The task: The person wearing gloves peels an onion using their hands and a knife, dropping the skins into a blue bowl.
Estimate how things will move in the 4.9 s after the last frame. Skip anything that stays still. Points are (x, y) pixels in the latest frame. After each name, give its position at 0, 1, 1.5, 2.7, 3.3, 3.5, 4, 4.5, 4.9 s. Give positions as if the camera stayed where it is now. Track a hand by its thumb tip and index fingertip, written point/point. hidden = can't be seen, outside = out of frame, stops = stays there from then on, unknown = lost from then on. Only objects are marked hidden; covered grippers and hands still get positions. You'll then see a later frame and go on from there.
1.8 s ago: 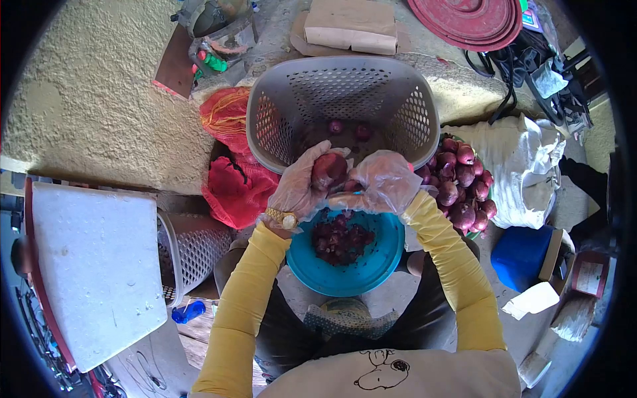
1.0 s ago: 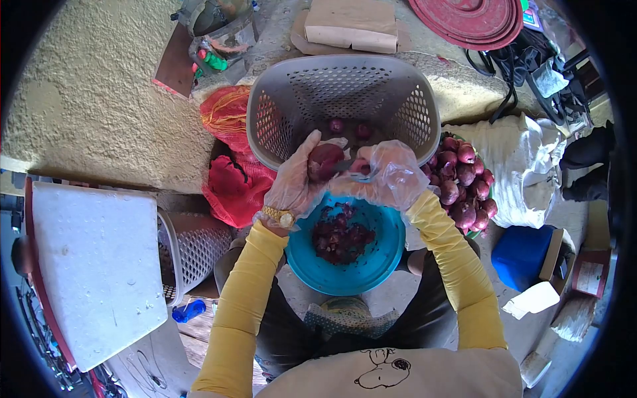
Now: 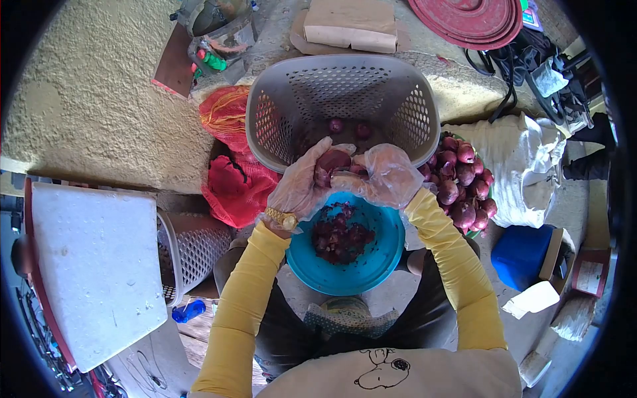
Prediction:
large red onion: (330, 167) (325, 165) (329, 157) (330, 163) (320, 157) (324, 161) (331, 168) stops
small knife with pink handle: (358, 170) (357, 161) (367, 152) (363, 163) (353, 198) (353, 195) (361, 163) stops
left hand: (323, 142)/(346, 150) (316, 139)/(337, 144) (317, 137)/(334, 132) (321, 140)/(340, 140) (305, 130)/(324, 132) (309, 134)/(329, 136) (324, 144)/(342, 144) (334, 152)/(341, 147) (334, 156)/(342, 146)
right hand: (339, 187)/(355, 167) (347, 189)/(361, 163) (349, 182)/(372, 155) (342, 187)/(364, 166) (335, 229)/(353, 203) (337, 231)/(353, 200) (346, 193)/(366, 153) (342, 195)/(364, 159) (342, 196)/(368, 165)

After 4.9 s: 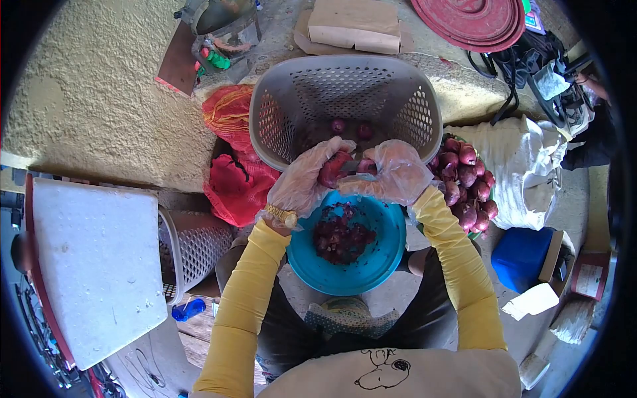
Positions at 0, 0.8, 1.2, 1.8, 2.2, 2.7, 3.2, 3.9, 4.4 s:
large red onion: (335, 168) (335, 168) (325, 160) (327, 164) (334, 164) (336, 165) (336, 165) (324, 160) (331, 161)
small knife with pink handle: (365, 165) (363, 178) (357, 197) (360, 162) (363, 162) (361, 163) (362, 168) (355, 198) (368, 160)
left hand: (338, 155)/(345, 146) (335, 148)/(344, 146) (312, 129)/(334, 137) (320, 140)/(341, 145) (319, 137)/(347, 146) (320, 137)/(351, 147) (319, 136)/(349, 147) (308, 133)/(334, 140) (319, 133)/(342, 141)
right hand: (345, 195)/(371, 165) (343, 203)/(365, 183) (335, 226)/(357, 201) (341, 188)/(366, 163) (343, 187)/(369, 161) (346, 189)/(366, 158) (343, 188)/(359, 160) (336, 229)/(359, 199) (343, 193)/(369, 167)

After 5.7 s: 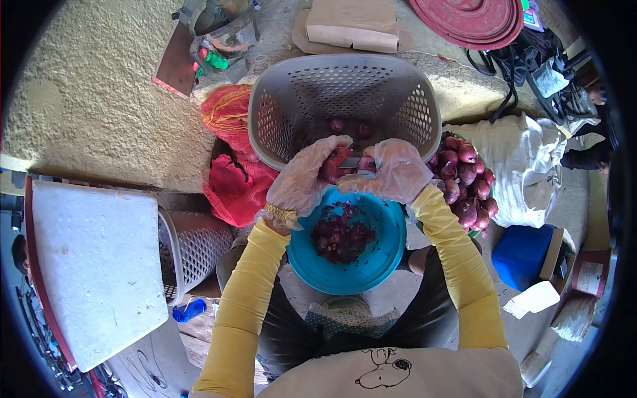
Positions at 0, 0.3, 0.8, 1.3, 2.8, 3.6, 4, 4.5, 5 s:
small knife with pink handle: (364, 163) (365, 165) (366, 168) (363, 183) (363, 162) (354, 202) (355, 185) (361, 161) (361, 167)
left hand: (340, 166)/(345, 145) (339, 157)/(346, 146) (337, 150)/(346, 146) (326, 141)/(341, 142) (326, 140)/(342, 144) (314, 134)/(336, 140) (317, 143)/(332, 140) (318, 142)/(329, 140) (321, 141)/(340, 141)
right hand: (345, 195)/(371, 162) (345, 197)/(372, 166) (348, 195)/(372, 168) (344, 209)/(367, 181) (347, 187)/(366, 168) (336, 237)/(359, 203) (334, 218)/(354, 187) (345, 186)/(365, 161) (343, 188)/(357, 165)

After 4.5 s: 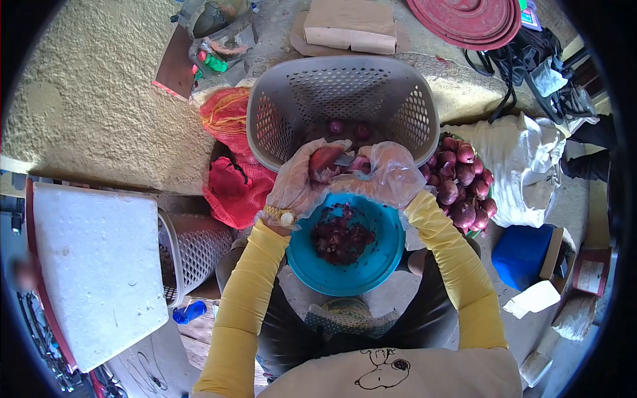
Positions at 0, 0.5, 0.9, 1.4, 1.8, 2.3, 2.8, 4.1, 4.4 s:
small knife with pink handle: (358, 162) (358, 168) (356, 183) (350, 207) (361, 162) (360, 166) (359, 172) (358, 162) (356, 163)
right hand: (342, 187)/(362, 162) (340, 189)/(355, 167) (335, 202)/(351, 180) (330, 233)/(350, 210) (343, 191)/(364, 159) (346, 191)/(362, 159) (347, 193)/(359, 169) (339, 189)/(365, 163) (341, 189)/(363, 162)

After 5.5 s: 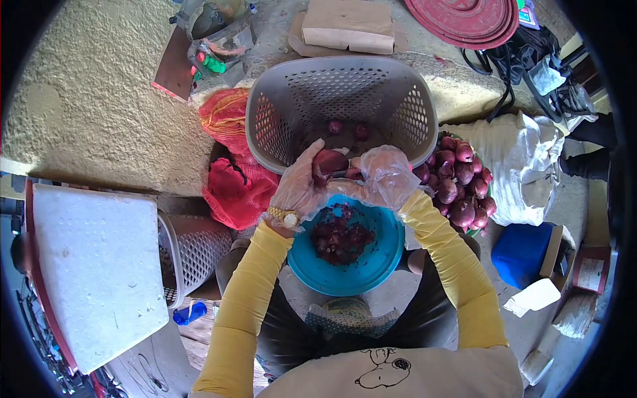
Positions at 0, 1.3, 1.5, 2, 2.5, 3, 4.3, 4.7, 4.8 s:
right hand: (337, 193)/(358, 172) (340, 189)/(359, 159) (342, 191)/(358, 158) (338, 192)/(353, 168) (333, 196)/(355, 168) (344, 187)/(358, 156) (339, 191)/(357, 162) (342, 186)/(360, 157) (343, 186)/(359, 158)

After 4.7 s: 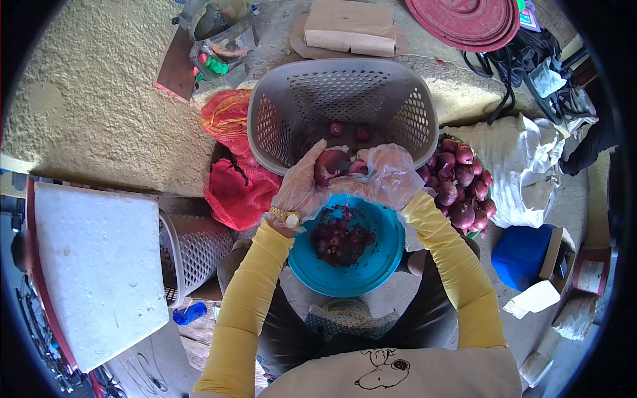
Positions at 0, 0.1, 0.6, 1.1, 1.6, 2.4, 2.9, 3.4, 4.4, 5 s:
large red onion: (331, 167) (331, 167) (328, 164) (326, 164) (328, 165) (318, 155) (322, 162) (326, 163) stops
small knife with pink handle: (357, 166) (357, 166) (354, 174) (355, 165) (355, 169) (353, 205) (355, 173) (355, 165) stops
left hand: (318, 146)/(336, 150) (318, 148)/(335, 152) (313, 140)/(336, 145) (313, 140)/(335, 145) (315, 142)/(338, 148) (305, 133)/(329, 139) (311, 138)/(331, 138) (313, 138)/(335, 139) stops
right hand: (343, 188)/(361, 159) (344, 187)/(360, 159) (338, 194)/(353, 167) (340, 189)/(361, 162) (338, 187)/(349, 165) (336, 228)/(351, 201) (332, 202)/(344, 171) (332, 188)/(350, 160) (335, 187)/(358, 165) (336, 185)/(364, 164)

